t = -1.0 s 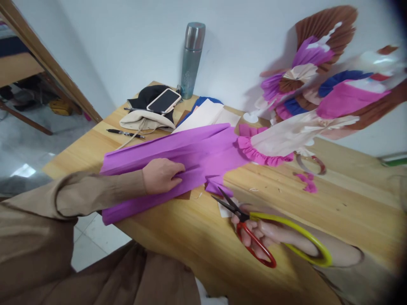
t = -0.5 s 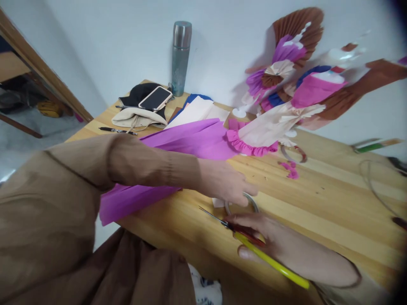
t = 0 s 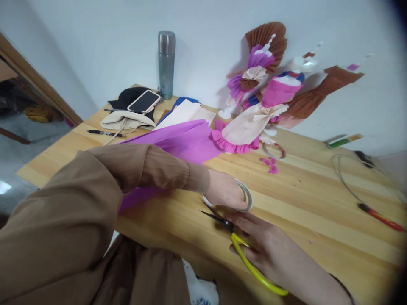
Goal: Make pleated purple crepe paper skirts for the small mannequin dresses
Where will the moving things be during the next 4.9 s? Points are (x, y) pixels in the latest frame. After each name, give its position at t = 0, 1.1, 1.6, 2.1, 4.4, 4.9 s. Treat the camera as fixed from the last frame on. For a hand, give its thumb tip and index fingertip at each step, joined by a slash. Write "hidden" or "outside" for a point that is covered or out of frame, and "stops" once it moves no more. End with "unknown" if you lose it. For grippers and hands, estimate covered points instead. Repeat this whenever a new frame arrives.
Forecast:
scissors with red and yellow handles: (229, 225) (223, 211) (237, 208) (243, 200) (211, 162) (211, 160)
large purple crepe paper sheet: (167, 148) (167, 148) (167, 148) (155, 156) hidden (155, 166)
white tape roll: (229, 197) hidden (260, 176) stops
right hand: (236, 240)/(214, 215) (231, 225)/(222, 203) (240, 220)/(235, 205) (239, 210)/(244, 203) (212, 166)/(210, 166) (213, 164)/(211, 163)

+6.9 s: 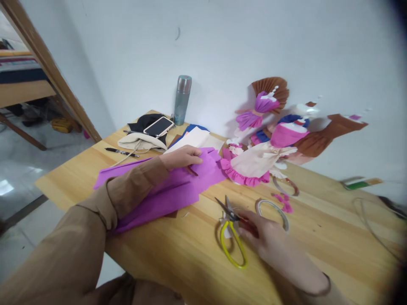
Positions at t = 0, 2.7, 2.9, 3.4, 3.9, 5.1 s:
scissors with red and yellow handles: (230, 218) (236, 225) stops
large purple crepe paper sheet: (160, 186) (175, 182) (175, 182) (175, 182) (175, 182) (161, 173)
purple crepe paper strip: hidden (269, 209) (268, 204) (279, 191) (288, 191) (298, 282)
right hand: (239, 223)/(230, 213) (288, 223)/(278, 209) (291, 219)/(291, 216) (317, 212)/(316, 201) (336, 213)/(334, 201) (316, 246)/(334, 258)

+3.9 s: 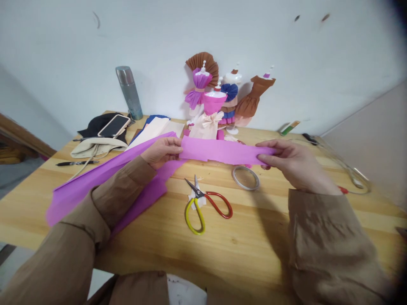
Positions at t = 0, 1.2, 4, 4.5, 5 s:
large purple crepe paper sheet: (112, 174) (124, 173) (100, 159) stops
purple crepe paper strip: (223, 152) (248, 218) hidden hidden (247, 205)
cream and brown pleated paper bow: hidden hidden (197, 122) (192, 107) (202, 94)
left hand: (186, 152)/(182, 146) (135, 133)/(137, 131) (188, 123)/(189, 124) (187, 112)/(184, 111) (199, 100)/(198, 96)
right hand: (253, 156)/(255, 149) (255, 186)/(266, 190) unknown

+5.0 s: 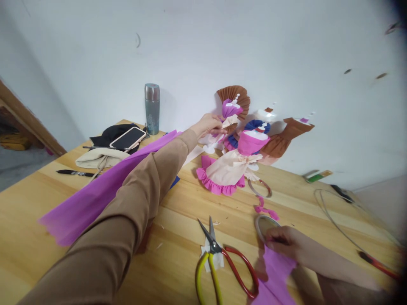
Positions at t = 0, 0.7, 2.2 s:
purple crepe paper strip: (276, 278) (275, 273) (275, 268)
left hand: (225, 129)/(225, 125) (228, 119)/(221, 122) (225, 113)/(223, 115)

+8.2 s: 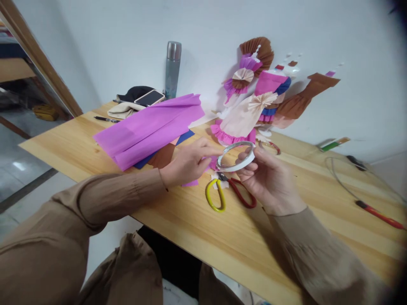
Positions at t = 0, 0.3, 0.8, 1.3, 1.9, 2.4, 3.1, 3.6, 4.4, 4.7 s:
white tape roll: (236, 157) (230, 160) (213, 157) (215, 164) (218, 154) (212, 154) (215, 145) (214, 146) (208, 148) (209, 151)
pink crepe paper scrap: (271, 156) (271, 156) (271, 156) (271, 156) (271, 156) (271, 156) (271, 156) (222, 174) (256, 170) hidden
left hand: (209, 158)/(224, 159) (217, 171)/(220, 180) (220, 168)/(207, 175) (219, 179)/(202, 177) (221, 166)/(220, 171) (217, 169)/(206, 178) (216, 157)/(212, 162) (220, 153)/(214, 159) (209, 145)/(210, 150) (211, 146)/(211, 152)
right hand: (250, 145)/(250, 159) (249, 143)/(239, 155) (225, 168)/(221, 168) (225, 169)/(223, 176) (268, 170)/(274, 175) (224, 166)/(226, 175) (256, 159)/(260, 161) (218, 178)/(210, 165) (266, 158)/(264, 167) unknown

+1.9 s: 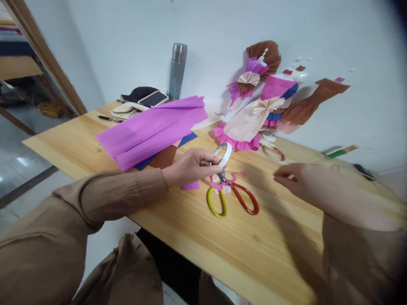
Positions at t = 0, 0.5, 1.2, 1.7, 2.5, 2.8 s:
white tape roll: (221, 158) (214, 157) (218, 148) (216, 150) (211, 151) (212, 153)
pink crepe paper scrap: (233, 178) (233, 178) (233, 178) (224, 178) (258, 174) hidden
left hand: (223, 170)/(222, 176) (219, 173)/(208, 182) (219, 161)/(215, 166) (223, 157)/(217, 163) (212, 148)/(212, 153) (214, 149)/(214, 155)
right hand: (271, 175)/(278, 181) (227, 171)/(229, 180) (259, 164)/(264, 167) (220, 183)/(213, 169) (271, 165)/(268, 173) unknown

